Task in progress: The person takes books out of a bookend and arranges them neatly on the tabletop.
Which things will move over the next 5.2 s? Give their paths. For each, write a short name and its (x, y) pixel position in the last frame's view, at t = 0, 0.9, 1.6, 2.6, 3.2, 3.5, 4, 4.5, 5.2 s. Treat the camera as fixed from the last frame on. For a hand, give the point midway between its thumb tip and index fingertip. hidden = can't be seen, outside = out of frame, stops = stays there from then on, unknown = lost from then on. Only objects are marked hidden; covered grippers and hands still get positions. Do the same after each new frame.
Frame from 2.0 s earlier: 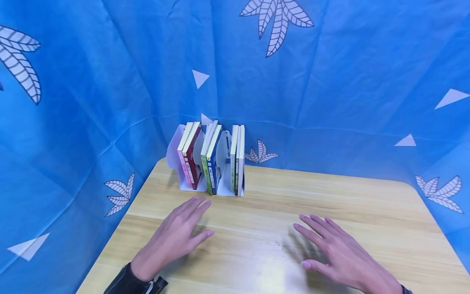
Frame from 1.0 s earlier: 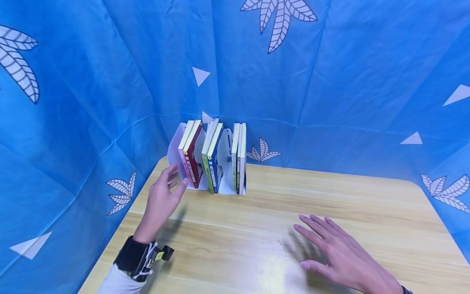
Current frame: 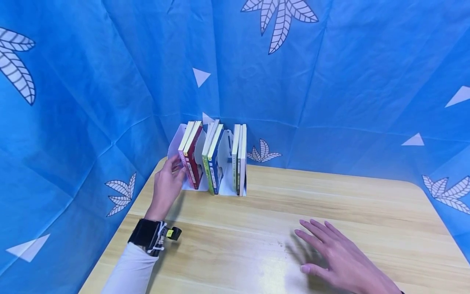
pink illustrated book: (187, 151) (187, 150) (185, 150) (181, 155) (177, 169) (176, 172) (171, 178) (167, 184) (175, 193)
left hand: (175, 161) (179, 160) (180, 161) (175, 165) (167, 169) (163, 172) (153, 178) (148, 184) (151, 196)

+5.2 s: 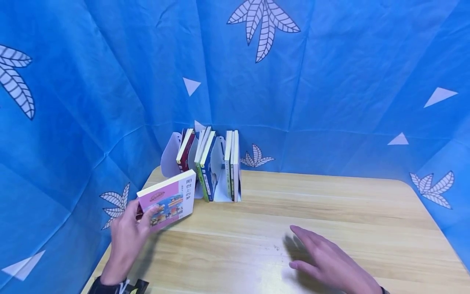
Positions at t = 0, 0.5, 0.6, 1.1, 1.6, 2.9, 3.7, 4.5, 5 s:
pink illustrated book: (169, 201) (176, 206) (179, 207) (187, 211) (199, 217) (229, 232) (236, 236) stops
left hand: (145, 205) (155, 208) (156, 209) (165, 209) (177, 214) (207, 224) (215, 226) (214, 225) (214, 222)
right hand: (286, 245) (284, 238) (283, 237) (278, 233) (270, 230) (247, 238) (246, 237) stops

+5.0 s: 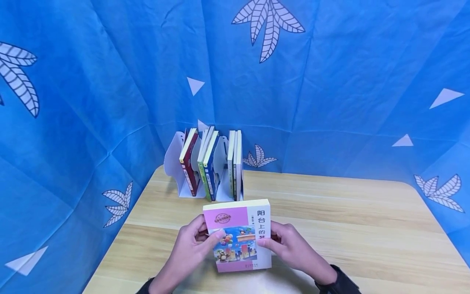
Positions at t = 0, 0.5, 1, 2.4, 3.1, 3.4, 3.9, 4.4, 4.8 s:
pink illustrated book: (239, 237) (241, 232) (245, 226) (268, 204) (276, 193) (276, 191) (274, 189) stops
left hand: (217, 222) (212, 220) (208, 218) (198, 206) (187, 192) (185, 188) (181, 179) (181, 173) (182, 170)
right hand: (249, 234) (250, 230) (254, 225) (277, 201) (282, 192) (283, 190) (281, 187) stops

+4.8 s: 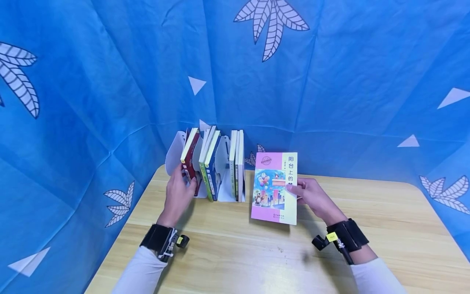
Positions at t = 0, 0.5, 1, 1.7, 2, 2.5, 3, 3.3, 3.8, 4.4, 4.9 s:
pink illustrated book: (275, 187) (271, 186) (269, 187) (266, 187) (265, 187) (265, 188) stops
right hand: (281, 185) (276, 185) (274, 185) (271, 184) (269, 184) (269, 185) (269, 187) (271, 190) (271, 193) stops

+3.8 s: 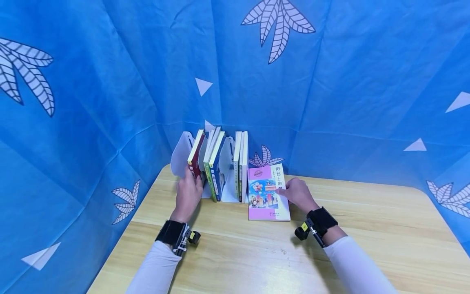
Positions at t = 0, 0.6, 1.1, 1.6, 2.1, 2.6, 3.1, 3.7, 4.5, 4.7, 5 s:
red Wimpy Kid book: (196, 162) (195, 165) (194, 166) (194, 167) (194, 167) (193, 168) (193, 171) (193, 173) (191, 178) (190, 182) (188, 189)
left hand: (192, 171) (190, 175) (190, 176) (189, 177) (189, 177) (189, 179) (187, 183) (187, 185) (183, 190) (181, 193) (176, 201)
right hand: (275, 194) (275, 195) (275, 195) (275, 196) (276, 194) (279, 196) (279, 197) (275, 207) (269, 228) (269, 231) (270, 235)

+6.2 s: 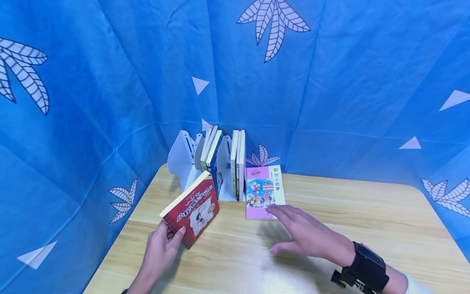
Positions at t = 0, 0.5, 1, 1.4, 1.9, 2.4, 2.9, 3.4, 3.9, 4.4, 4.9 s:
red Wimpy Kid book: (194, 209) (205, 214) (216, 219) (224, 224) (232, 231) (237, 238) (239, 241) (240, 242) (243, 241) (249, 233) (261, 220)
left hand: (177, 223) (189, 226) (197, 227) (205, 232) (214, 238) (219, 243) (221, 247) (222, 248) (223, 243) (219, 235) (210, 222)
right hand: (263, 229) (263, 227) (262, 225) (260, 226) (258, 224) (255, 228) (252, 232) (253, 238) (255, 237) (263, 231) (273, 215)

